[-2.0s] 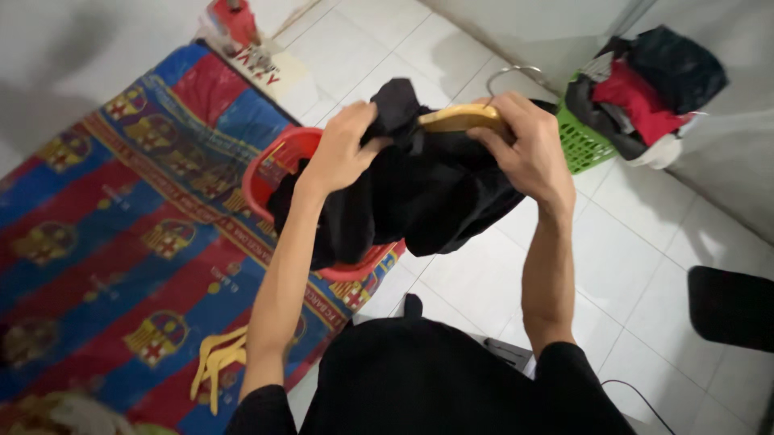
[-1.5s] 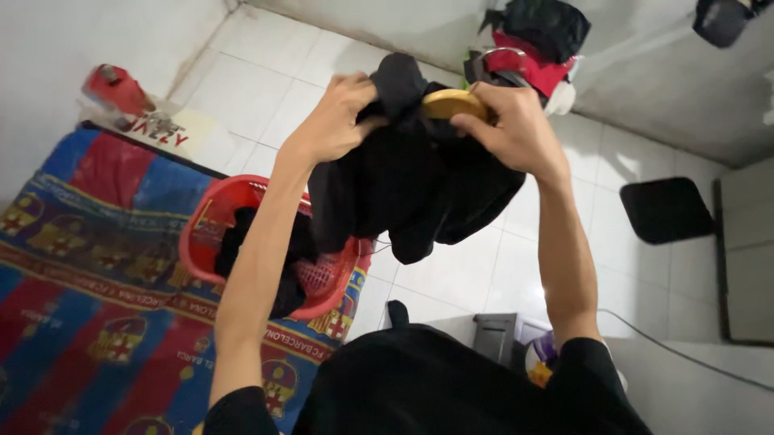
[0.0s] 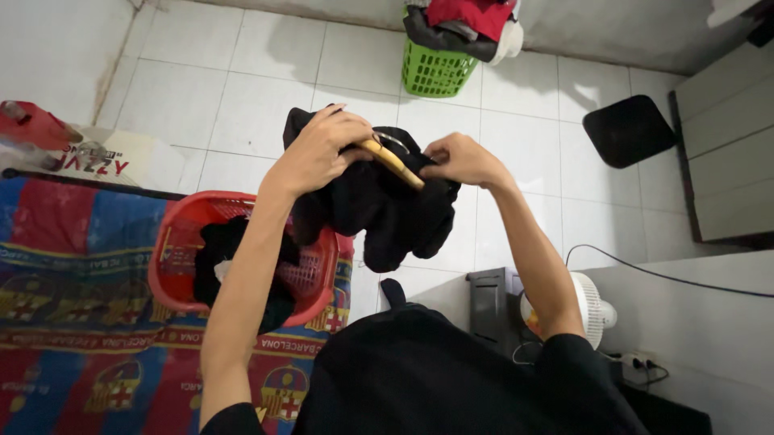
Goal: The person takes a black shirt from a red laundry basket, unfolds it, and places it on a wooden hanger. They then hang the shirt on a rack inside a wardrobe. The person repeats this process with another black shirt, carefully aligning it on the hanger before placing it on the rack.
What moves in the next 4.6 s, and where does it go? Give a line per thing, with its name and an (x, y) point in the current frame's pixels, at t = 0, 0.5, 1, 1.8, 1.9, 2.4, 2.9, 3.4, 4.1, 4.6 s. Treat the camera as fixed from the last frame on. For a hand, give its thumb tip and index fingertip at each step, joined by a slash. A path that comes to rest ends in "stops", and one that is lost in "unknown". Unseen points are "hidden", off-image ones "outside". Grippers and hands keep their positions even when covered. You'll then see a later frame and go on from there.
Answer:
black shirt: (381, 196) (385, 186) (385, 183) (367, 177) (365, 182) (360, 191) (358, 194) (386, 221) (386, 201) (422, 185)
wooden hanger: (381, 153) (369, 129) (369, 122) (356, 125) (346, 123) (359, 128) (368, 144) (375, 148) (407, 140) (471, 122)
left hand: (367, 155)/(369, 139) (346, 135)/(358, 114) (347, 130)/(355, 112) (333, 126)/(348, 113) (325, 123)/(338, 112) (325, 134)/(343, 115) (342, 142)/(358, 132) (355, 144)/(367, 131) (348, 170)/(345, 142) (363, 153)/(348, 148)
right hand: (428, 167)/(429, 152) (440, 137)/(440, 126) (465, 149)/(465, 131) (461, 101)/(463, 83) (460, 118)/(461, 108) (419, 174)/(435, 136) (391, 136)/(391, 127) (392, 152)/(381, 128) (428, 88)/(426, 110) (518, 66)/(504, 91)

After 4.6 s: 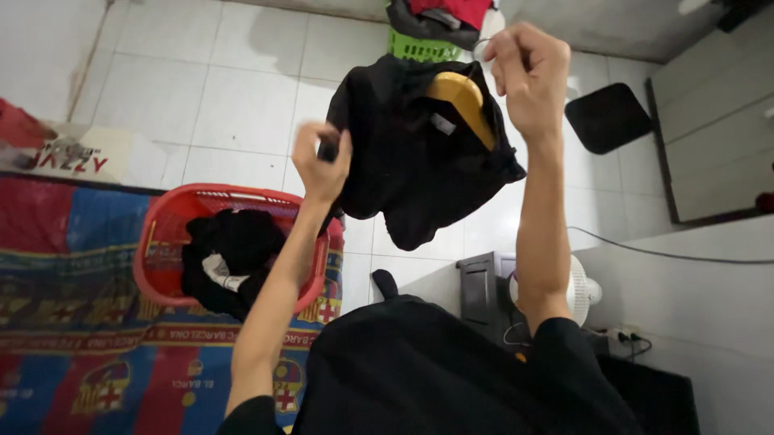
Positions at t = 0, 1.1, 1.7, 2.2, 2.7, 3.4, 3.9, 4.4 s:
black shirt: (411, 157) (418, 153) (392, 171) (394, 209) (388, 212) (392, 212) (375, 197) (394, 203)
wooden hanger: (457, 91) (464, 130) (429, 146) (417, 172) (415, 176) (411, 189) (410, 166) (417, 159)
left hand: (352, 129)/(337, 124) (445, 178)/(445, 185) (423, 194)/(423, 201) (393, 206)/(389, 197) (375, 187)/(377, 182) (384, 175)/(389, 158) (376, 137)/(388, 120) (390, 160)/(397, 142)
right hand: (501, 32)/(488, 59) (496, 90)/(486, 108) (457, 114)/(447, 130) (440, 143)/(432, 157) (439, 142)/(430, 156) (430, 161)/(426, 174) (429, 137)/(424, 148) (440, 129)/(434, 140)

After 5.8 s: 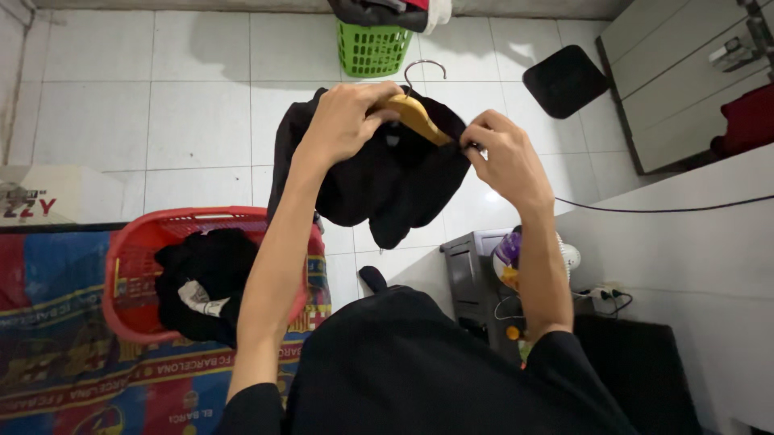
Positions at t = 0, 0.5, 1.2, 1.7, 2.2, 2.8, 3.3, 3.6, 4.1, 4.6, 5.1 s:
black shirt: (377, 172) (374, 158) (394, 175) (437, 152) (500, 121) (454, 94) (420, 101) (406, 120) (398, 118) (420, 112) (489, 81)
wooden hanger: (408, 110) (408, 98) (432, 112) (480, 82) (530, 50) (480, 34) (456, 57) (436, 75) (441, 93) (458, 81) (523, 41)
left hand: (397, 115)/(399, 95) (397, 100)/(400, 80) (423, 116)/(429, 96) (434, 111)/(403, 83) (434, 101)/(439, 63) (451, 82)/(436, 53) (376, 93)/(390, 90) (400, 57)/(382, 73) (423, 78)/(427, 73) (425, 53)/(444, 32) (478, 45)/(489, 34)
right hand: (468, 151)/(463, 144) (447, 141)/(444, 129) (453, 73)/(444, 77) (518, 28)/(509, 38) outside outside (501, 15)/(485, 28) (473, 37)/(459, 50) (459, 56)/(449, 68) (491, 54)/(481, 59) (559, 12)/(548, 18)

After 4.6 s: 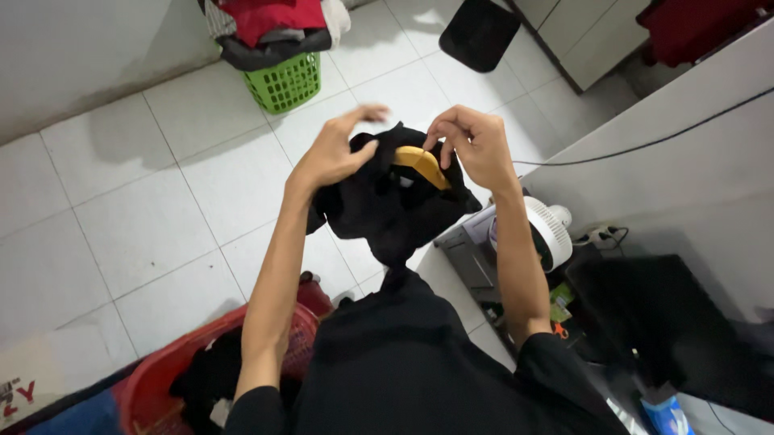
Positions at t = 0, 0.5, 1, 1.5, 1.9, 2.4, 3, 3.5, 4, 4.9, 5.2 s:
black shirt: (393, 203) (441, 132) (506, 47) outside outside outside outside outside outside outside outside
wooden hanger: (418, 160) (461, 80) (531, 11) outside outside outside outside outside outside outside outside
left hand: (373, 142)/(383, 115) (414, 96)/(420, 81) (516, 22)/(516, 15) outside outside outside outside outside outside outside outside
right hand: (441, 123)/(433, 132) (484, 43)/(475, 52) outside outside outside outside outside outside outside outside outside

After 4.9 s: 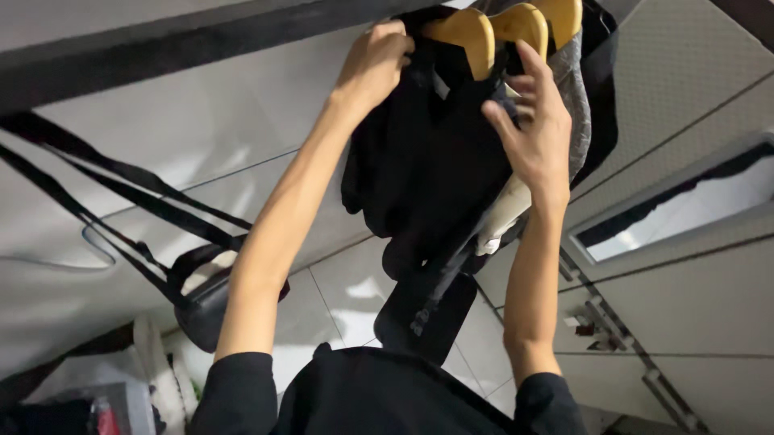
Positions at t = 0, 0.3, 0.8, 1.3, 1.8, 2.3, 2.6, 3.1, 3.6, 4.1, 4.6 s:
left hand: (405, 52)/(412, 42) (416, 59)/(422, 60) (442, 48)/(439, 47) (426, 19)/(429, 18) (441, 22)/(434, 27) (434, 29)/(429, 30) (436, 9)/(435, 26) (434, 66)/(418, 39) (406, 91)/(407, 83) (387, 87)/(388, 79) (422, 81)/(411, 73)
right hand: (475, 113)/(516, 57) (515, 92)/(526, 86) (498, 78)/(502, 71) (534, 46)/(539, 49) (505, 62)/(513, 52) (509, 62)/(510, 56) (486, 139)/(507, 118) (460, 213)/(500, 167) (495, 225)/(502, 204) (427, 280)/(421, 249) (449, 166)/(475, 152)

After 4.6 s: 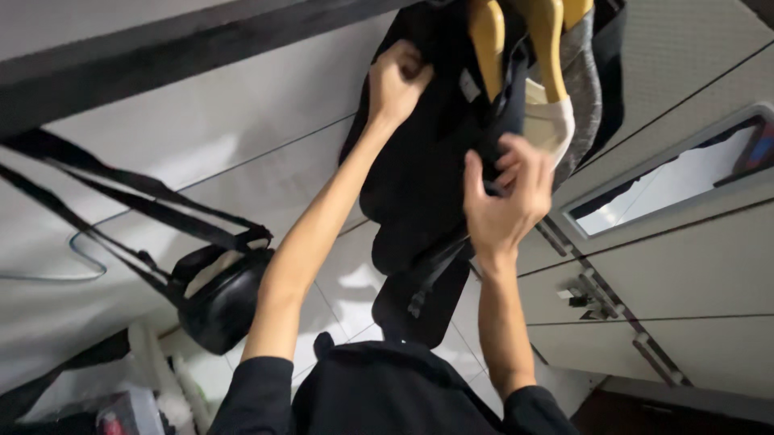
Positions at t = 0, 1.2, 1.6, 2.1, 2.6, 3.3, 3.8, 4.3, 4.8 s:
black shirt: (435, 145) (433, 140) (431, 139) (435, 139) (432, 136) (425, 133) (416, 137) (427, 142) (424, 139)
left hand: (430, 66)/(419, 57) (422, 62)/(420, 52) (449, 31)/(442, 0) (360, 54)/(349, 6) (323, 121)/(321, 118) (369, 59)/(366, 60) (369, 63)/(373, 40) (395, 63)/(397, 49) (409, 58)/(400, 34)
right hand: (474, 156)/(505, 141) (517, 137)/(523, 99) (521, 134)/(527, 101) (518, 139)/(523, 110) (501, 148)/(517, 144) (459, 152)/(468, 152) (431, 89)/(441, 97) (414, 73)/(427, 50) (427, 64)/(430, 58)

